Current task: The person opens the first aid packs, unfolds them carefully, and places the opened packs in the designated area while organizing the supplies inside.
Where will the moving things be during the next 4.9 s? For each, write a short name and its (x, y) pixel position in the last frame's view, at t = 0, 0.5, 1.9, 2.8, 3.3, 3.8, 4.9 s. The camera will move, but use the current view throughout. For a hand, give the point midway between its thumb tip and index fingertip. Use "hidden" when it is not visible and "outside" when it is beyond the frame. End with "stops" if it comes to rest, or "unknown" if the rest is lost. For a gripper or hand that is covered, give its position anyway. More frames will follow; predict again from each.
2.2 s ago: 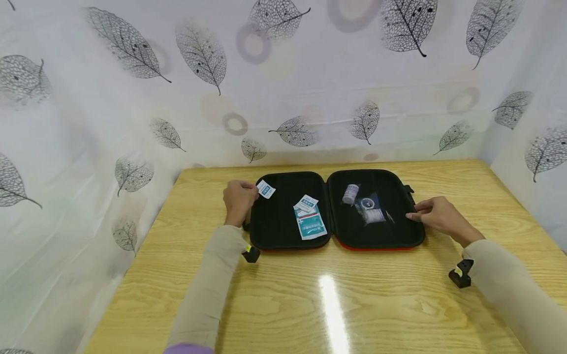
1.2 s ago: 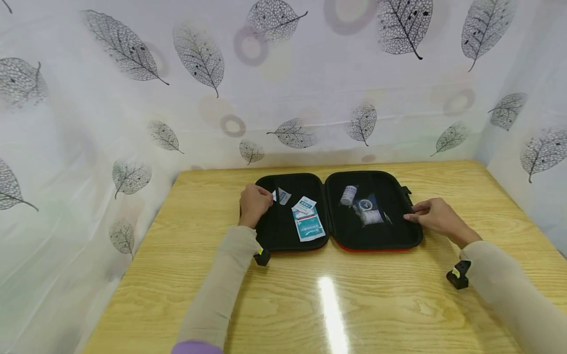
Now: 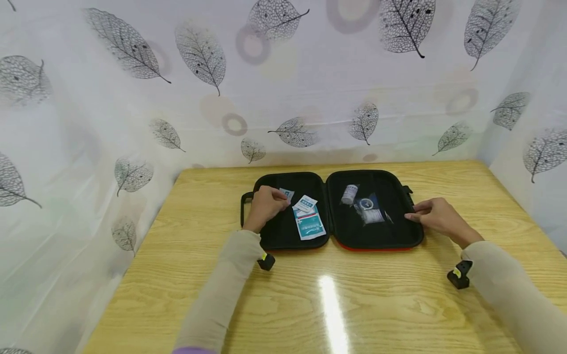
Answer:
small white and blue wipe packet: (306, 205) (306, 205) (310, 202) (293, 195) (269, 201) (265, 205) (274, 206)
left hand: (288, 201) (297, 203) (300, 203) (284, 194) (259, 201) (255, 204) (264, 206)

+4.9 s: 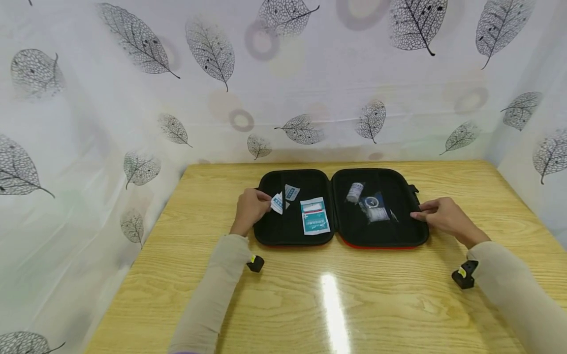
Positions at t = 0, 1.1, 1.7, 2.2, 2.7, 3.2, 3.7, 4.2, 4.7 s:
left hand: (270, 203) (276, 204) (278, 201) (281, 200) (297, 204) (302, 204) (305, 204) (307, 202) (309, 204)

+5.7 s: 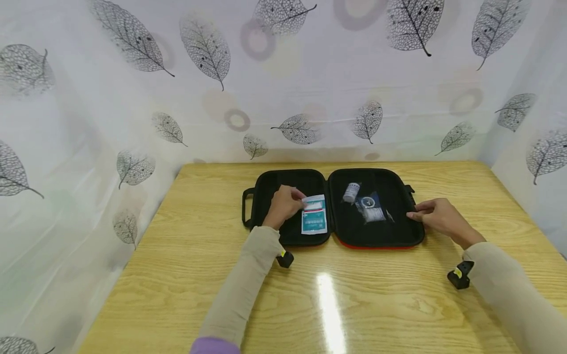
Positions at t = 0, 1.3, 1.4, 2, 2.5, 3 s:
large teal and white sachet: (314, 214) (268, 208) (265, 210) (263, 214) (271, 219) (280, 221)
left hand: (305, 202) (257, 192) (254, 193) (254, 197) (263, 201) (271, 205)

